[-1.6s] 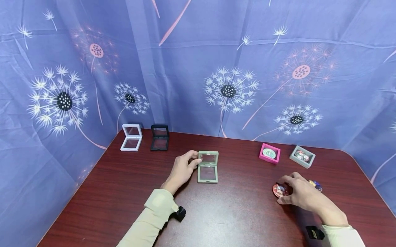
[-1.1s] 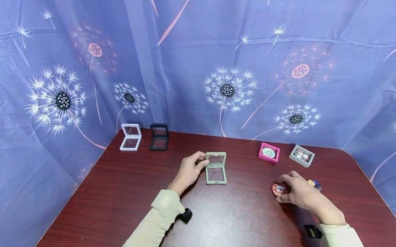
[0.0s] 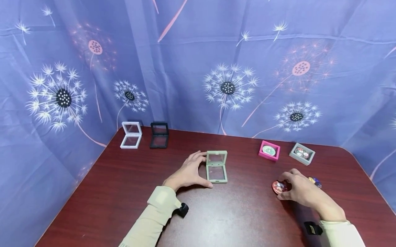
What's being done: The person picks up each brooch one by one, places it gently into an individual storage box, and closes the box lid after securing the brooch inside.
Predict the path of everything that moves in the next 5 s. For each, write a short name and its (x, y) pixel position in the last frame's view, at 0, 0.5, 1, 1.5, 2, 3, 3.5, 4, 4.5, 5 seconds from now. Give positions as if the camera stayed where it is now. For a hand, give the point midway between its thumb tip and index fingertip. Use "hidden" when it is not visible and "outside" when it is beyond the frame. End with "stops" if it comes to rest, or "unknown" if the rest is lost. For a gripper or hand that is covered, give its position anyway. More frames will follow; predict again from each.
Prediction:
red round brooch: (280, 187) (278, 186) (278, 186) (274, 185) (272, 183) (263, 181) (257, 180) (253, 178) (247, 177) (241, 175)
right hand: (280, 190) (279, 189) (279, 189) (276, 187) (274, 186) (265, 182) (259, 181) (255, 180) (248, 177) (242, 175)

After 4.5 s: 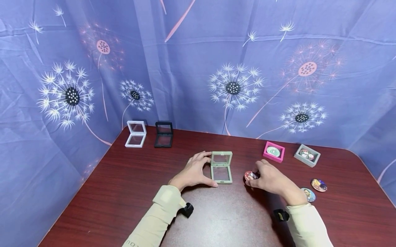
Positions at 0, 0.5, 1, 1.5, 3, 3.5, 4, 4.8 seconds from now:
red round brooch: (251, 177) (245, 175) (240, 173) (234, 172) (223, 170) stops
right hand: (253, 178) (247, 176) (242, 174) (237, 174) (226, 173) stops

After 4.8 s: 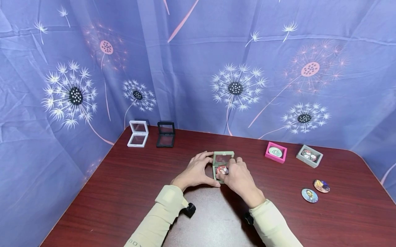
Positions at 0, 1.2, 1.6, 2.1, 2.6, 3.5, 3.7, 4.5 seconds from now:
right hand: (225, 172) (231, 163) (232, 156) (232, 157) (233, 160) (233, 166) (233, 166) (233, 171)

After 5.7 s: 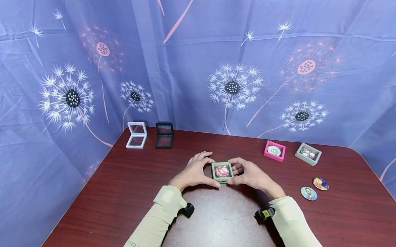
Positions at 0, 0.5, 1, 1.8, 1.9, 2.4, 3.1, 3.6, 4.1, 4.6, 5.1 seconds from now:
green display box: (222, 172) (222, 172) (222, 172) (222, 172) (222, 172) (222, 172) (223, 171) (225, 169) (228, 166) (231, 164) (234, 161)
red round brooch: (222, 172) (222, 172) (222, 172) (222, 172) (222, 172) (222, 171) (223, 170) (225, 168) (228, 166) (231, 164) (233, 161)
right hand: (230, 172) (230, 172) (230, 171) (229, 172) (228, 171) (227, 171) (228, 170) (230, 168) (233, 166) (236, 163) (239, 161)

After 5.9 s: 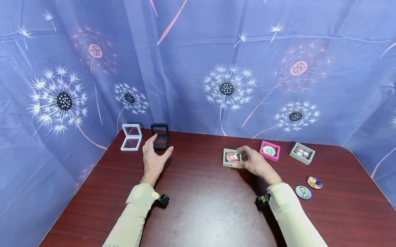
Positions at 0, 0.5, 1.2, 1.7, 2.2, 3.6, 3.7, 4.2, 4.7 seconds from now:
green display box: (233, 158) (234, 156) (235, 154) (236, 152) (236, 151) stops
red round brooch: (232, 157) (233, 155) (235, 153) (236, 151) stops
left hand: (166, 140) (157, 139) (157, 136) (155, 131) (154, 130) (158, 130) (158, 130) (160, 132) (160, 133)
right hand: (238, 157) (240, 155) (242, 152) (243, 151) (243, 150) (243, 149) stops

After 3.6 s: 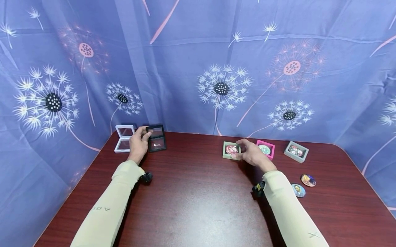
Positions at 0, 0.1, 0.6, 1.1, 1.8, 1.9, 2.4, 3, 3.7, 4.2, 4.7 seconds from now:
black display box: (157, 138) (157, 138) (158, 140) (158, 142) (161, 144) (162, 144) (167, 147) (171, 150) (177, 152) (182, 155) (187, 157)
left hand: (152, 130) (152, 131) (154, 132) (155, 133) (158, 136) (159, 136) (164, 138) (167, 140) (173, 143) (178, 145) (184, 148)
right hand: (238, 149) (238, 149) (238, 147) (238, 147) (247, 148) (249, 150) (260, 157) (272, 167) (284, 174) (289, 177) (293, 181)

